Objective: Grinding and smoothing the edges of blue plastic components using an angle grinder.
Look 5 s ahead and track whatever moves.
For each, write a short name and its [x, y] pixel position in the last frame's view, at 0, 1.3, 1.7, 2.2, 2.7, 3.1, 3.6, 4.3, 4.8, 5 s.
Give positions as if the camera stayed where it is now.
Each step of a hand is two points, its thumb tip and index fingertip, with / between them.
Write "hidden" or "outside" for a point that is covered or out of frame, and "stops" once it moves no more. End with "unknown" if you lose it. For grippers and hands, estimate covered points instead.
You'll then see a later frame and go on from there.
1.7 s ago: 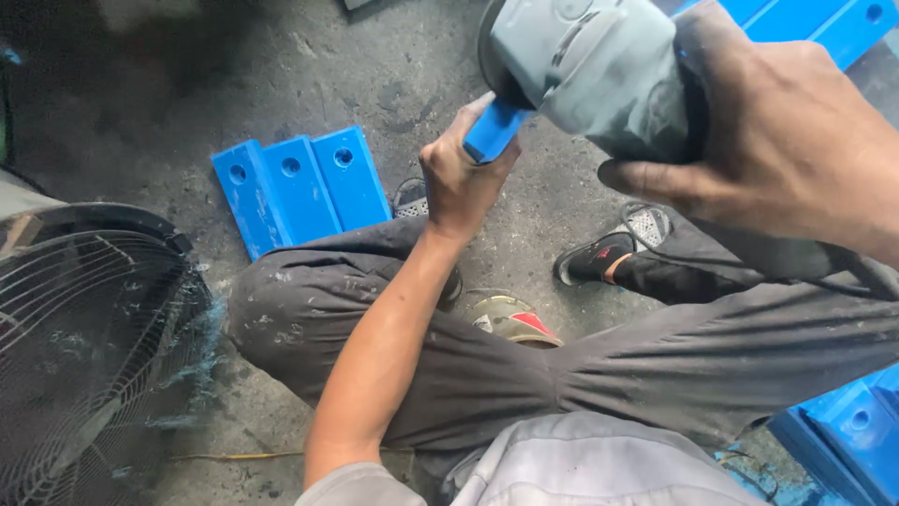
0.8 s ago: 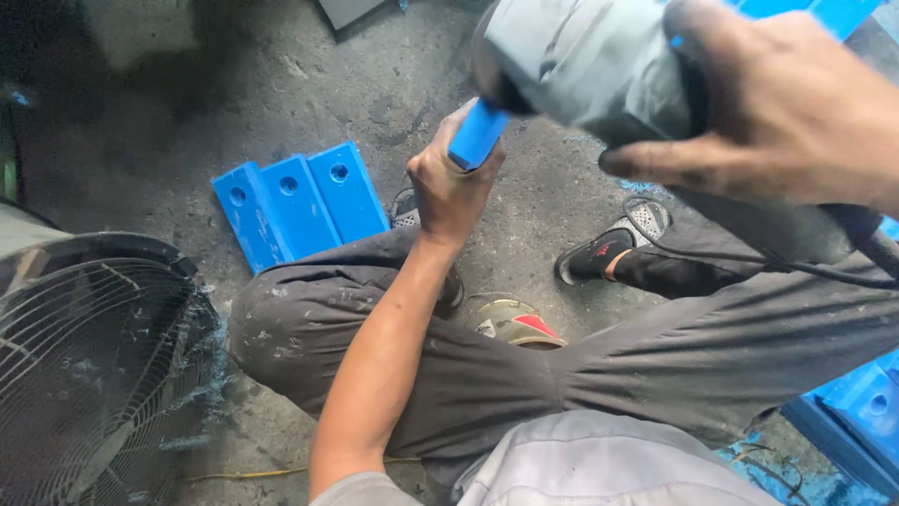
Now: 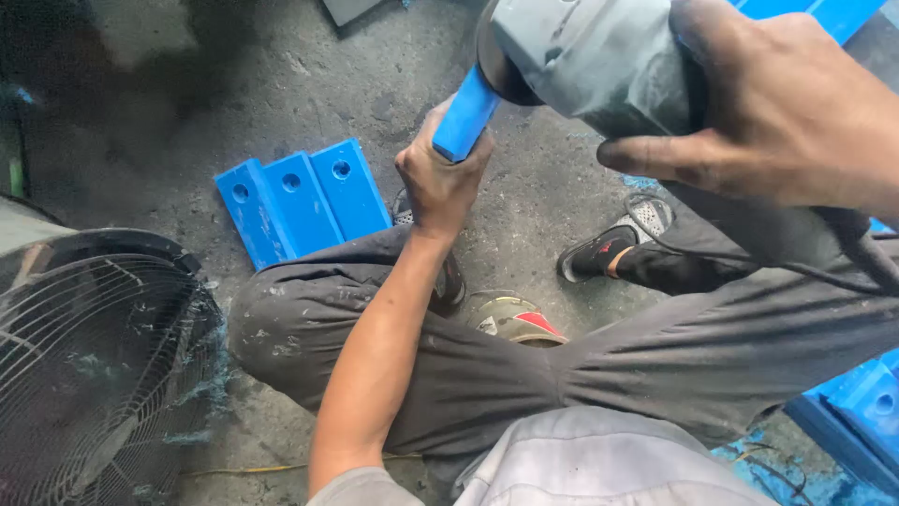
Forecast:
angle grinder: [667, 112] [739, 90] [748, 159] [737, 164] [589, 146] [483, 167] [436, 207] [395, 243] [387, 245] [368, 262]
blue plastic bar with holes: [468, 112] [466, 106] [440, 123] [442, 121] [414, 180] [422, 177] [410, 195] stops
left hand: [487, 131]/[462, 96] [479, 137]/[447, 110] [467, 177]/[435, 162] [410, 151]/[410, 131] [406, 191]/[405, 170] [349, 275]/[329, 259] [358, 262]/[333, 269] [366, 268]/[339, 270] stops
right hand: [622, 169]/[692, 60] [675, 91]/[682, 48] [754, 165]/[745, 121] [741, 171]/[752, 148] [578, 165]/[591, 137] [478, 197]/[490, 153] [436, 235]/[443, 192] [398, 274]/[404, 229] [385, 275]/[392, 231] [375, 290]/[379, 244]

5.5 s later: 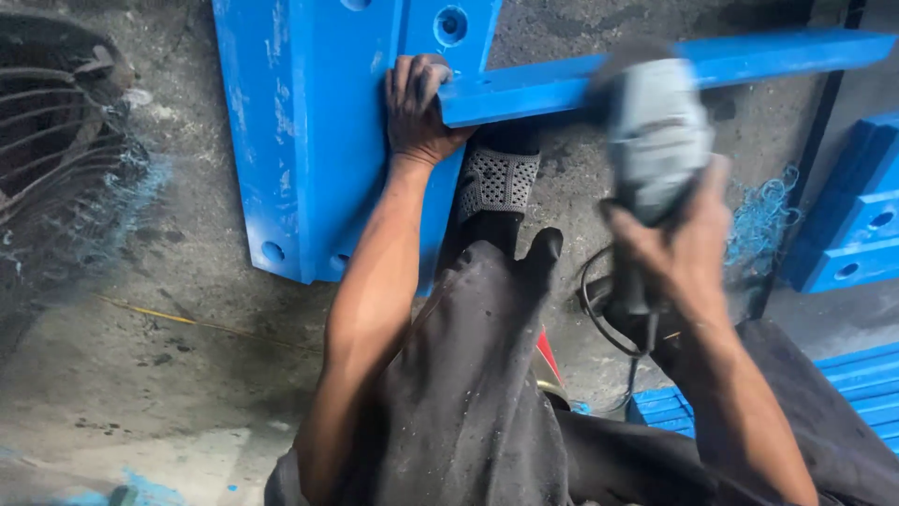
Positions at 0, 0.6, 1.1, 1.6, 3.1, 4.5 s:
angle grinder: [650, 169] [551, 174] [561, 184] [638, 187] [810, 166] [885, 166]
blue plastic bar with holes: [667, 70] [679, 67] [664, 76] [677, 75] [623, 83] [633, 71]
left hand: [495, 109]/[449, 81] [494, 107]/[454, 76] [490, 108]/[453, 80] [494, 105]/[453, 80] [485, 82]/[450, 76] [489, 76]/[446, 68]
right hand: [613, 205]/[689, 172] [532, 222]/[599, 164] [525, 232]/[589, 180] [596, 226]/[664, 189] [744, 179]/[834, 159] [829, 167]/outside

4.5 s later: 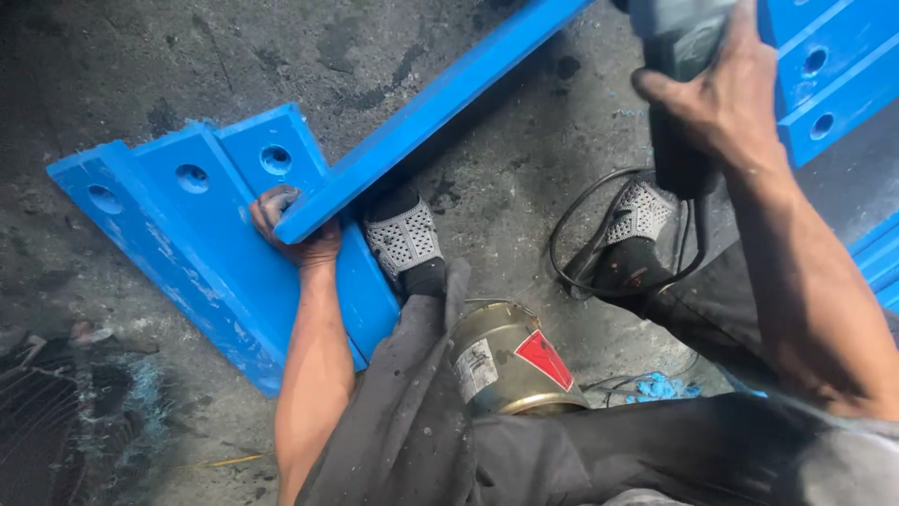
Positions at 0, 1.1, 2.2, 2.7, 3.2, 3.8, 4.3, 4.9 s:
angle grinder: [684, 56] [636, 134] [748, 155] [810, 167] [897, 327] outside outside outside
blue plastic bar with holes: [442, 105] [468, 102] [454, 119] [432, 81] [659, 183] [629, 421] [554, 353] [582, 357]
left hand: [328, 190]/[300, 202] [330, 193]/[305, 198] [338, 204]/[308, 203] [301, 199]/[270, 203] [582, 167]/[666, 136] [613, 420]/[607, 430] [581, 354]/[594, 338] [556, 369]/[543, 354]
right hand: [639, 86]/[706, 16] [624, 167]/[650, 95] unknown

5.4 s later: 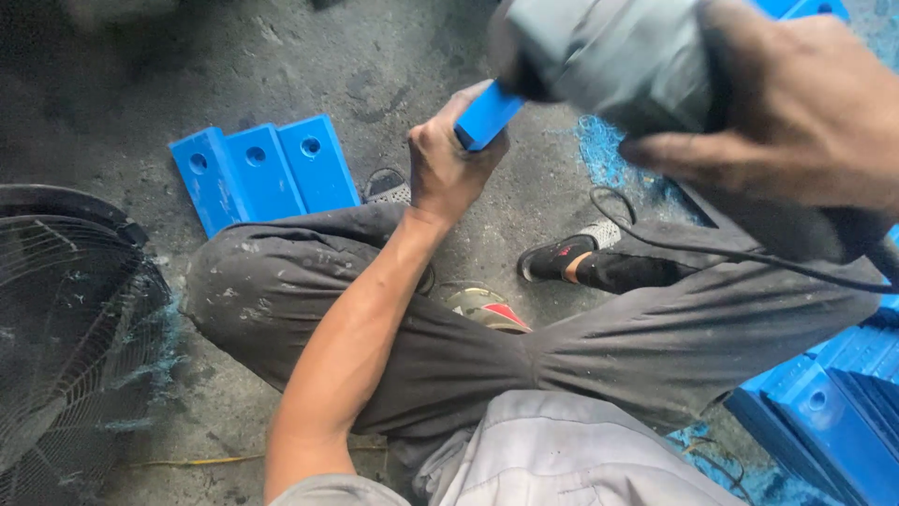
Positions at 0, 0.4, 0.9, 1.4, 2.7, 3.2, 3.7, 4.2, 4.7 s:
angle grinder: [681, 105] [629, 133] [769, 110] [725, 90] hidden hidden [896, 298] [864, 351] [765, 355]
blue plastic bar with holes: [492, 112] [475, 134] [516, 91] [517, 99] [496, 143] [558, 134] [575, 152] [578, 146] [490, 144]
left hand: [501, 125]/[492, 79] [512, 133]/[494, 101] [507, 132]/[495, 88] [518, 132]/[502, 87] [518, 146]/[499, 131] [541, 171]/[527, 127] [555, 180]/[567, 105] [563, 124]/[558, 40] [451, 131]/[431, 57]
right hand: [641, 169]/[703, 67] [620, 190]/[674, 75] [704, 137]/[736, 56] [669, 133]/[721, 57] unknown

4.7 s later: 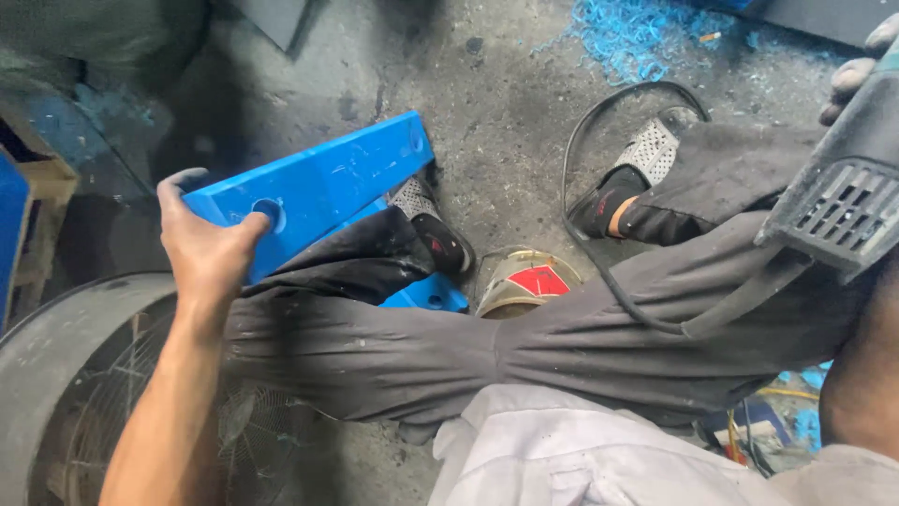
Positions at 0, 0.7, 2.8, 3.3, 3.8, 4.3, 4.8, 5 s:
angle grinder: [860, 162] outside hidden hidden [595, 110] [581, 139] [533, 143] [514, 142]
blue plastic bar with holes: [316, 190] outside hidden hidden hidden hidden hidden hidden
blue plastic bar with holes: [270, 258] [270, 258] [372, 327] [393, 312] [331, 284] [362, 221] [429, 153] [452, 130]
left hand: [262, 217]/[195, 176] outside [393, 375]/[369, 405] [397, 362]/[376, 378] [361, 319]/[323, 337] [350, 306]/[324, 293] [356, 230]/[338, 211] [356, 245]/[337, 236]
right hand: [862, 85]/[854, 92] outside unknown

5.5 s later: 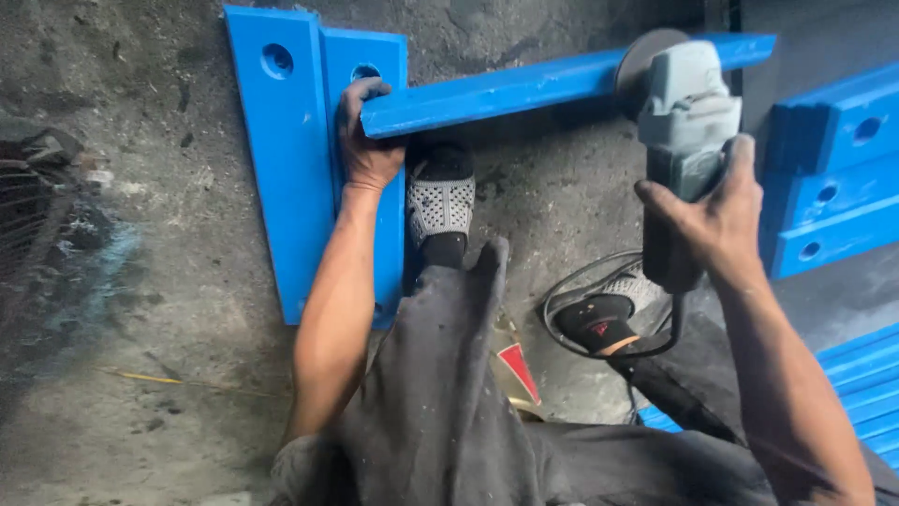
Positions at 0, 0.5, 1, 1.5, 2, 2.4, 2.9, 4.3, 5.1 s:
angle grinder: [684, 162] [601, 157] [509, 167] [462, 186] [472, 181] [459, 182] [460, 187] [606, 161] [635, 149]
blue plastic bar with holes: [569, 83] [555, 84] [546, 85] [544, 103] [541, 93] [547, 95] [547, 99] [561, 96] [567, 93]
left hand: [404, 112]/[383, 84] [419, 113]/[390, 100] [417, 124]/[379, 102] [418, 129]/[386, 107] [422, 128]/[384, 106] [420, 135]/[384, 106] [417, 126]/[384, 107] [425, 126]/[390, 107] [426, 113]/[395, 98]
right hand: [643, 189]/[711, 163] [568, 196]/[621, 150] [494, 214]/[530, 149] [456, 235]/[487, 168] [453, 229]/[491, 164] [450, 236]/[485, 164] [451, 245]/[489, 177] [564, 195]/[620, 155] [596, 186]/[659, 153]

